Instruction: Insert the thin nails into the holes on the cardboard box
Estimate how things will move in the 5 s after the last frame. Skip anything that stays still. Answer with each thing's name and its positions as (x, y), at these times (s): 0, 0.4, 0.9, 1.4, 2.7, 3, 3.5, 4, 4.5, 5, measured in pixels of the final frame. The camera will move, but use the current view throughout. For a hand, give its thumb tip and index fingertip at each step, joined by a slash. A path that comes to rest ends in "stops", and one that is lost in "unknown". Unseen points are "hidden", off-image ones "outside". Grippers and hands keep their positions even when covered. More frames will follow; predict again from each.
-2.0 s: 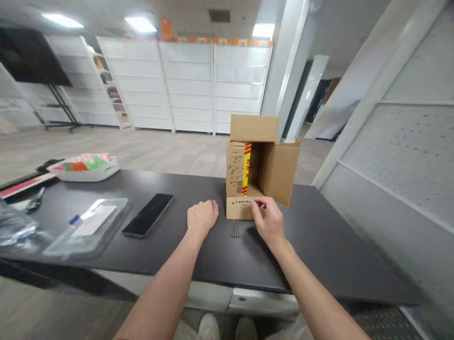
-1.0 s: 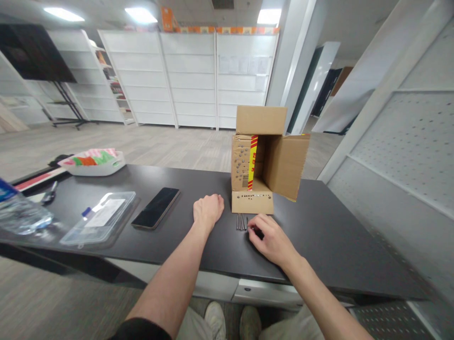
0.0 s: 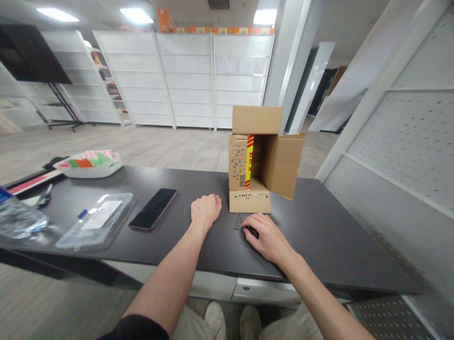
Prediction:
thin metal nail: hidden hidden hidden (250, 195) (247, 191) (246, 189) (247, 189) (246, 224) (245, 224) (243, 222)
right hand: (247, 230)/(243, 230) (246, 229)/(243, 230) (256, 209)/(253, 206) (255, 197)/(254, 195) (252, 194)/(251, 192) (251, 196)/(249, 193) (253, 191)/(252, 190) (253, 219)/(252, 222) (251, 232)/(247, 234) (247, 232)/(243, 233)

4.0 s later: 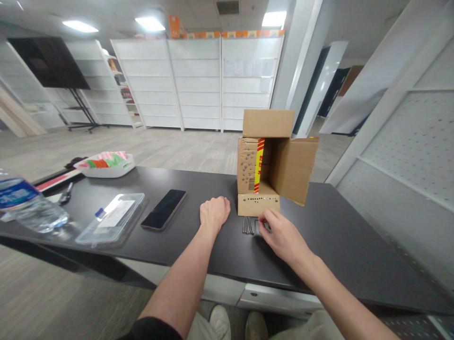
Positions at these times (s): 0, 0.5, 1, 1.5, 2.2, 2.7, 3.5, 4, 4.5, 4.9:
right hand: (263, 223)/(261, 226) (260, 236)/(256, 238) (256, 236)/(252, 237) (254, 233)/(252, 235) (266, 198)/(263, 197) stops

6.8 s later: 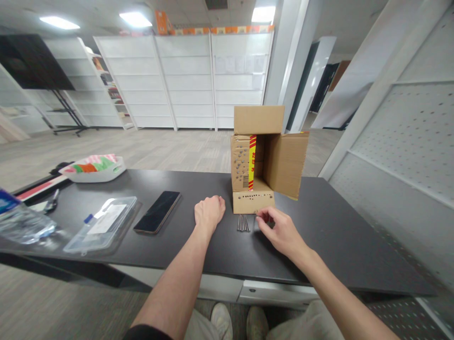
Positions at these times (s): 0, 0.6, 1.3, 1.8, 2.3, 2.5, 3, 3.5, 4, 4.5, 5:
right hand: (260, 219)/(259, 220) (256, 234)/(254, 236) (255, 233)/(251, 232) (255, 231)/(251, 231) (266, 201)/(264, 199) (265, 198)/(264, 195) (265, 196)/(264, 197) (263, 196)/(264, 197) (262, 196)/(264, 196) (262, 193)/(263, 192) (267, 194)/(265, 193)

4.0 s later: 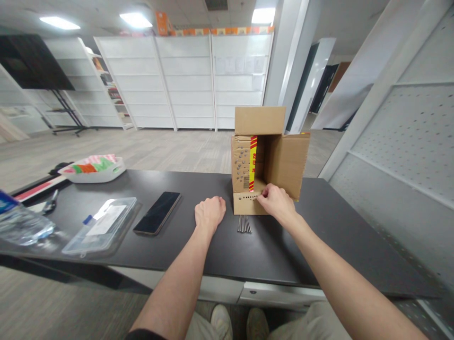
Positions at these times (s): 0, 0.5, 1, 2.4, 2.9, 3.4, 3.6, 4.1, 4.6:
thin metal nail: (259, 195) (258, 194) (264, 193) (251, 226) (251, 225) (251, 226) hidden hidden hidden
right hand: (263, 197)/(264, 197) (262, 194)/(263, 193) (268, 195)/(266, 194) (258, 236)/(253, 237) (257, 234)/(254, 235) (256, 234)/(254, 234) (254, 234)/(248, 232) (252, 235)/(245, 232) (252, 234)/(244, 231)

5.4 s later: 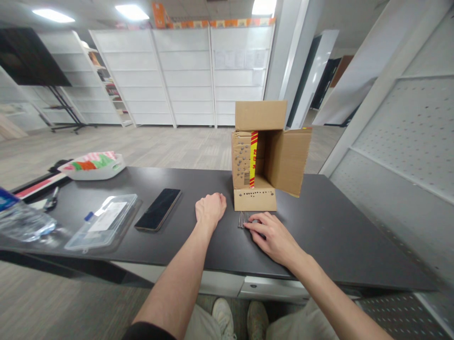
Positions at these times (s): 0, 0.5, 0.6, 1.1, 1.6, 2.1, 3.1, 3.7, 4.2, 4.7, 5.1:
right hand: (253, 231)/(243, 227) (253, 231)/(244, 228) (253, 231)/(244, 228) (255, 231)/(244, 227) (256, 232)/(244, 228) (254, 234)/(242, 228) (254, 235)/(243, 230) (254, 235)/(242, 229) (253, 236)/(241, 228) (247, 240)/(236, 227) unknown

